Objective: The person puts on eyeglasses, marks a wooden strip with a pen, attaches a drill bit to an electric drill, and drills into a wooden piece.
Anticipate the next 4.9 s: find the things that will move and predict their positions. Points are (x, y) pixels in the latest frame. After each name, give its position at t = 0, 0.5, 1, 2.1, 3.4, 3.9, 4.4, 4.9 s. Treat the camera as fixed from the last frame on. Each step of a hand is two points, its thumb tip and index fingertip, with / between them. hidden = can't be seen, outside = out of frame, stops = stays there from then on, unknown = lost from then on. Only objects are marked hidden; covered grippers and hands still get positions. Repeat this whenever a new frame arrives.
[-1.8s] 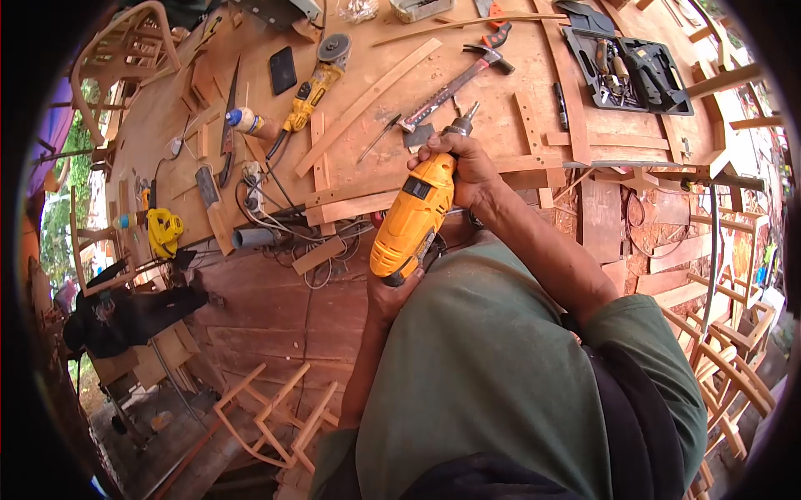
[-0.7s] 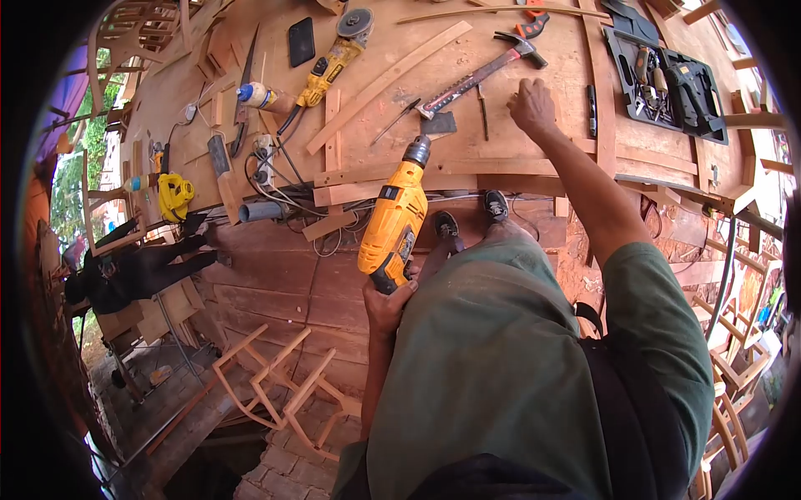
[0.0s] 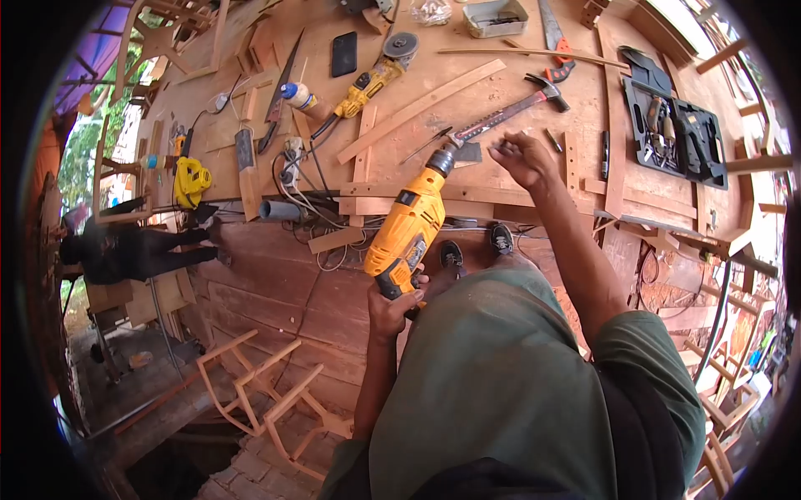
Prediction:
yellow electric drill: (408, 227) (391, 212) (389, 226) (406, 239) (409, 236) (391, 242) stops
long metal drill bit: (507, 149) (525, 65) (513, 85) (433, 139) (428, 135) (451, 122) (483, 118) (466, 110)
left hand: (418, 292)/(413, 264) (401, 295)/(397, 254) (402, 301)/(395, 253) (397, 316)/(388, 271) (406, 305)/(396, 268) stops
right hand: (506, 133)/(504, 135) (499, 66)/(483, 71) (485, 84)/(467, 96) (488, 85)/(473, 107) (479, 89)/(467, 107) (470, 100)/(444, 115) (480, 104)/(449, 117) (469, 98)/(442, 114)

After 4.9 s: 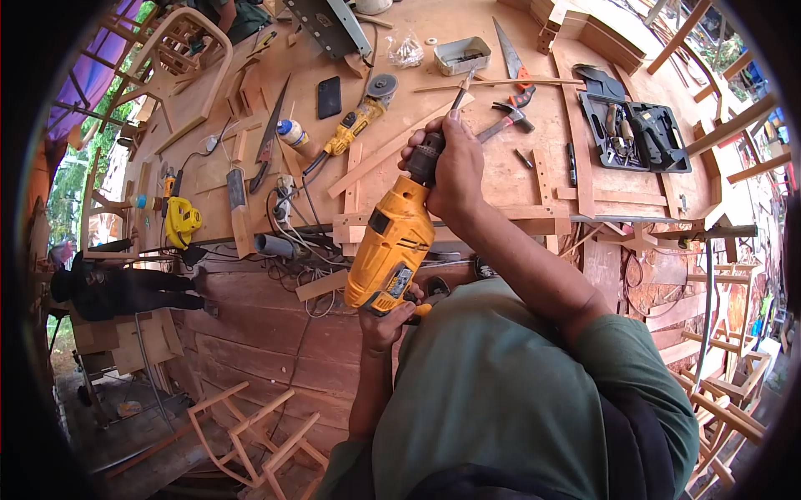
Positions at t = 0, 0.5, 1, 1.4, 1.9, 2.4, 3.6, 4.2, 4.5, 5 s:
yellow electric drill: (392, 242) (397, 241) (394, 241) (396, 242) (393, 239) (392, 234) (401, 243) (426, 259) (446, 258) (490, 236)
long metal drill bit: (462, 92) (477, 96) (473, 99) (469, 97) (471, 95) (468, 91) (471, 130) (523, 190) (541, 200) (558, 211)
left hand: (410, 305)/(398, 270) (411, 302)/(400, 271) (409, 305)/(398, 266) (409, 305)/(400, 269) (406, 301)/(399, 271) (404, 296)/(397, 264) (403, 302)/(401, 280) (404, 310)/(408, 284) (418, 307)/(423, 277) (444, 291)/(439, 250)
right hand: (452, 112)/(431, 127) (460, 114)/(438, 129) (469, 113)/(440, 125) (464, 113)/(445, 125) (460, 110)/(441, 124) (459, 109)/(439, 121) (419, 165)/(421, 171) (476, 202)/(474, 205) (503, 206)/(498, 209) (545, 198)/(539, 201)

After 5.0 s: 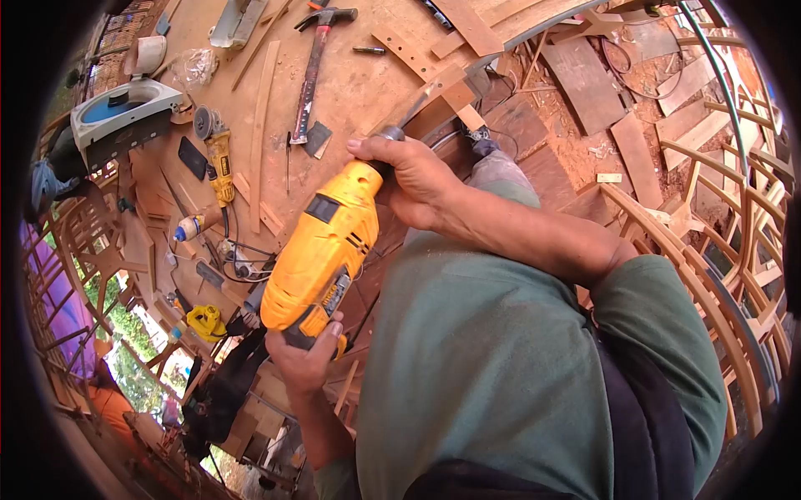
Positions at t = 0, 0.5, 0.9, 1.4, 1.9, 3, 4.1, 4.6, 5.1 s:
yellow electric drill: (323, 250) (367, 237) (394, 226) (404, 215) (405, 214) (408, 208) (404, 204) (424, 205) (363, 193)
long metal drill bit: (416, 106) (455, 97) (460, 89) (468, 86) (469, 87) (471, 84) (469, 83) (470, 79) (460, 88)
left hand: (331, 323)/(302, 289) (332, 342)/(286, 275) (341, 325)/(305, 252) (337, 322)/(321, 222) (349, 312)/(319, 233) (342, 311)/(321, 219) (355, 306)/(314, 224) (398, 298)/(336, 215) (373, 304)/(306, 263)
right hand: (353, 141)/(356, 145) (422, 114)/(417, 119) (446, 112)/(437, 111) (454, 110)/(445, 109) (455, 110)/(445, 109) (456, 105)/(447, 108) (453, 99)/(448, 107) (460, 101)/(443, 108) (470, 133)/(474, 98)

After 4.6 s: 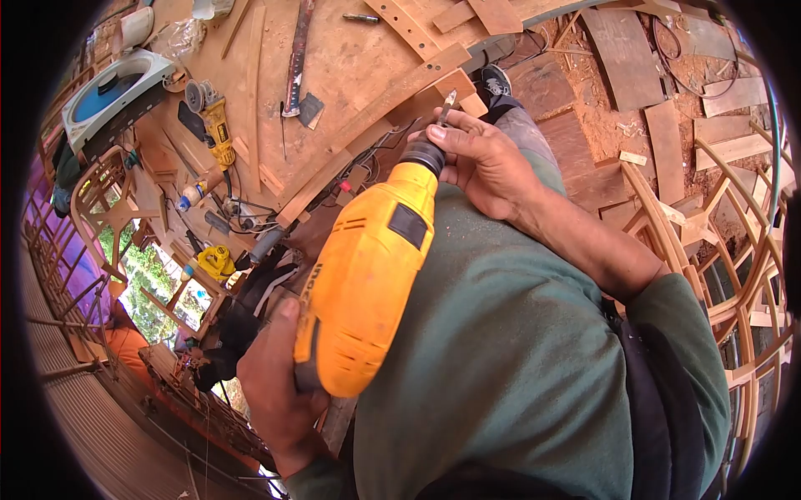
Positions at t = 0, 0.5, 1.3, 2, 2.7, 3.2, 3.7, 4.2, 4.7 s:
yellow electric drill: (370, 269) (322, 242) (368, 267) (377, 288) (381, 278) (376, 274) (377, 273) (369, 254) (402, 190)
long metal drill bit: (446, 109) (442, 103) (446, 104) (439, 113) (442, 115) (442, 112) (442, 110) (449, 91) (461, 92)
left hand: (341, 350)/(287, 300) (322, 354)/(276, 312) (349, 357)/(285, 301) (359, 375)/(306, 322) (370, 371)/(309, 309) (367, 369)/(304, 305) (355, 350)/(301, 305) (345, 356)/(281, 290) (336, 399)/(270, 344)
right hand: (435, 127)/(427, 114) (414, 218)/(432, 160) (443, 197)/(474, 172) (441, 108)/(431, 111) (444, 104)/(433, 108) (443, 104)/(432, 108) (444, 101)/(434, 105) (442, 159)/(452, 124) (333, 430)/(318, 313)

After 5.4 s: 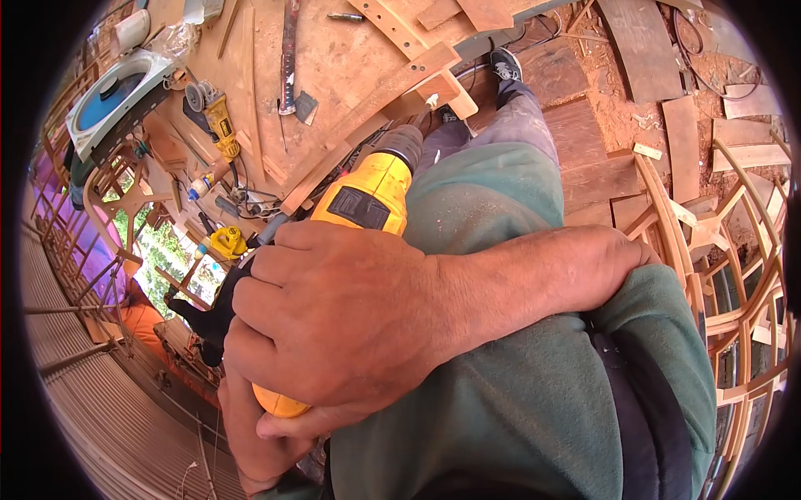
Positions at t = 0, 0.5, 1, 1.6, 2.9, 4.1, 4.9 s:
yellow electric drill: (355, 215) (350, 235) (362, 215) (362, 188) (371, 187) (354, 172) (359, 170)
long metal drill bit: (421, 116) (418, 119) (418, 113) (417, 106) (416, 108) (393, 108) (396, 106)
right hand: (279, 417)/(275, 341) (294, 407)/(288, 344) (292, 419)/(281, 343) (276, 414)/(275, 326) (295, 412)/(291, 327) (282, 390)/(275, 307) (290, 385)/(287, 305)

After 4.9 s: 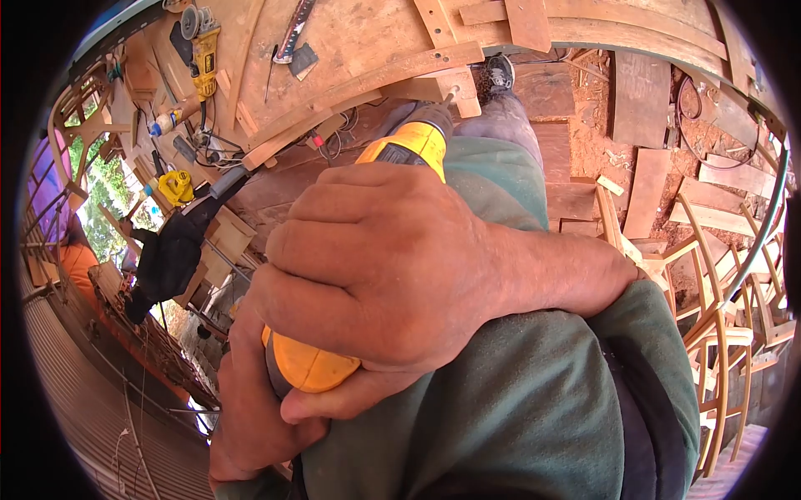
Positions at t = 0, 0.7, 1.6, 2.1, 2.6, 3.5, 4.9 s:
yellow electric drill: (402, 154) (399, 150) (404, 143) (406, 138) (409, 140) (411, 138) (334, 270)
long metal drill bit: (448, 99) (445, 98) (447, 94) (450, 90) (451, 93) (453, 93) (481, 117)
left hand: (335, 381)/(264, 278) (339, 374)/(269, 273) (339, 370)/(279, 272) (348, 365)/(272, 265) (352, 365)/(278, 266) (351, 353)/(282, 259) (327, 336)/(288, 262)
right hand: (303, 387)/(308, 295) (297, 380)/(306, 285) (304, 374)/(317, 279) (303, 365)/(314, 269) (312, 365)/(322, 270) (313, 360)/(324, 267) (315, 352)/(353, 246)

